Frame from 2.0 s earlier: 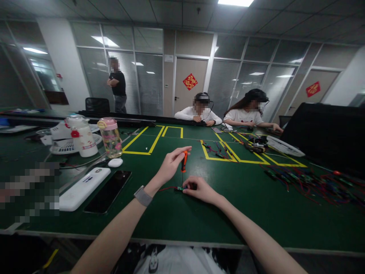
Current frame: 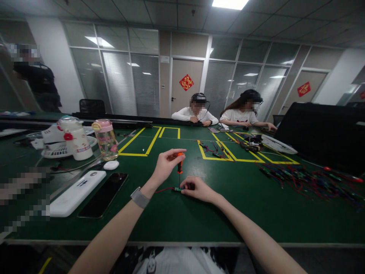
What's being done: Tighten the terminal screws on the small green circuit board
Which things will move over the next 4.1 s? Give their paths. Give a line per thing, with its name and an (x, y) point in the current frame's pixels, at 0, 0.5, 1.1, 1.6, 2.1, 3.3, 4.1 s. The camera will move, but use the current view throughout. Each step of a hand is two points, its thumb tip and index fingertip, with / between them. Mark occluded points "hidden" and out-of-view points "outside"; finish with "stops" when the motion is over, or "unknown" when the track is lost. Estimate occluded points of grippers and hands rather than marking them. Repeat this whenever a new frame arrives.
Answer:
left hand: (185, 156)/(186, 151) (185, 156)/(186, 151) (183, 154)/(186, 150) (183, 154)/(188, 149) (184, 156)/(190, 150) (188, 160)/(190, 157) (189, 159)/(194, 157)
right hand: (182, 193)/(180, 190) (182, 193)/(180, 190) (182, 193)/(180, 190) (182, 193)/(180, 190) (182, 193)/(180, 190) (175, 173)/(179, 171) (180, 175)/(179, 171)

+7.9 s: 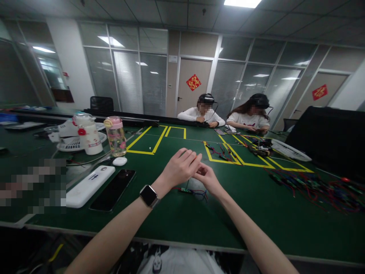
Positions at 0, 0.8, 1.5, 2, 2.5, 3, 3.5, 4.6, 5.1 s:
left hand: (197, 165)/(203, 156) (196, 165)/(203, 154) (193, 158)/(195, 155) (191, 156)/(195, 151) (189, 155)/(195, 151) (186, 155)/(189, 150) (191, 163)/(195, 155) (193, 164)/(199, 155) (192, 164)/(198, 155)
right hand: (189, 174)/(191, 169) (189, 199)/(189, 191) (185, 193)/(185, 191) stops

